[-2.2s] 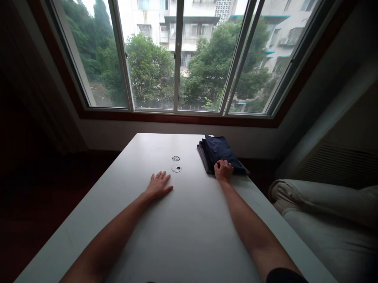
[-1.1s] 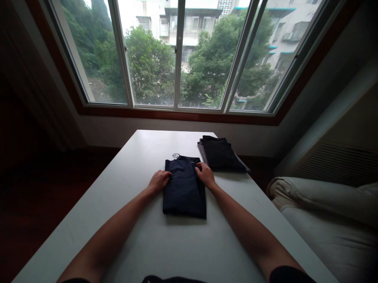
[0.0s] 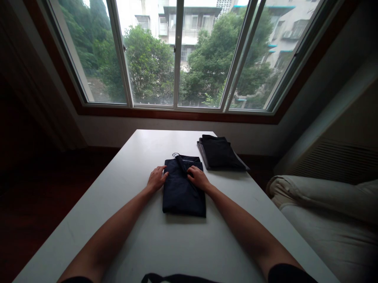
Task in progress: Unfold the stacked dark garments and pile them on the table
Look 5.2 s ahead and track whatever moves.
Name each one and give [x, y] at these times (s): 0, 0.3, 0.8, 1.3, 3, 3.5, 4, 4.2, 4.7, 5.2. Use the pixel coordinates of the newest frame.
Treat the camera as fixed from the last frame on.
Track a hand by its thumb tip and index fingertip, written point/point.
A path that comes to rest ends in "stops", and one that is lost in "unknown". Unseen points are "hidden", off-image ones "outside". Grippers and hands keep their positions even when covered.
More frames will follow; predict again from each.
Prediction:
navy blue pants: [184, 187] [184, 188] [182, 199] [183, 196] [165, 221] [171, 201] [151, 199] [148, 196] [146, 184] [125, 193]
right hand: [189, 176]/[187, 174] [186, 176]/[183, 175] [174, 190]/[174, 189] [192, 168]/[190, 167] [202, 160]/[200, 154] [200, 161]/[199, 157] unknown

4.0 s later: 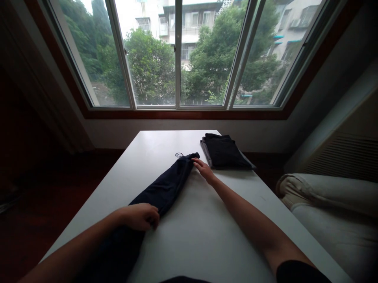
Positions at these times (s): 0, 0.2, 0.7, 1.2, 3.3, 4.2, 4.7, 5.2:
navy blue pants: [151, 200] [147, 198] [148, 186] [129, 194] [109, 184] stops
black pants: [226, 151] [226, 151] [226, 151] [229, 148] [167, 218] [119, 181] stops
blue-gray pants: hidden hidden hidden hidden [226, 152] [227, 152] [230, 151] [191, 160]
left hand: [149, 227]/[158, 231] [155, 223]/[163, 220] [178, 179]/[179, 171] [145, 163]/[143, 158] unknown

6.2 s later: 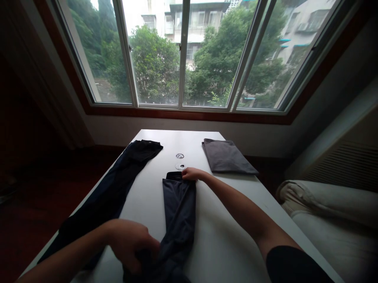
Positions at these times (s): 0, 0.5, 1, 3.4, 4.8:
blue-gray pants: [177, 224] [112, 192] [124, 162] stops
gray pants: [228, 156] [228, 156] [232, 157] [120, 201] [137, 200]
black pants: hidden hidden hidden [224, 160] [186, 211]
left hand: [133, 276]/[152, 264] [85, 204]/[92, 195] [124, 209]/[128, 204] [96, 188]/[97, 178] [155, 210]/[165, 190]
right hand: [184, 180]/[184, 180] [164, 138]/[164, 137] [206, 157]/[210, 154] [162, 134]/[164, 130] [210, 210]/[202, 213]

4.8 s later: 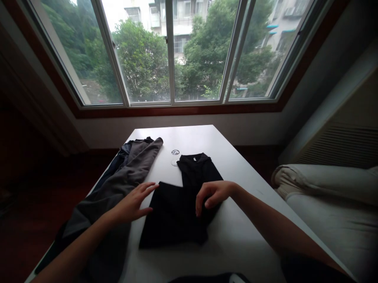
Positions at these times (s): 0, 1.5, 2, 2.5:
black pants: [180, 204] [110, 188] [100, 199] [100, 199]
left hand: [151, 207]/[159, 186] [117, 196]/[119, 184] [180, 173]/[181, 168] [168, 180]/[171, 172]
right hand: [202, 201]/[196, 205] [180, 162]/[178, 159] [183, 178]/[179, 175] [183, 177]/[180, 173]

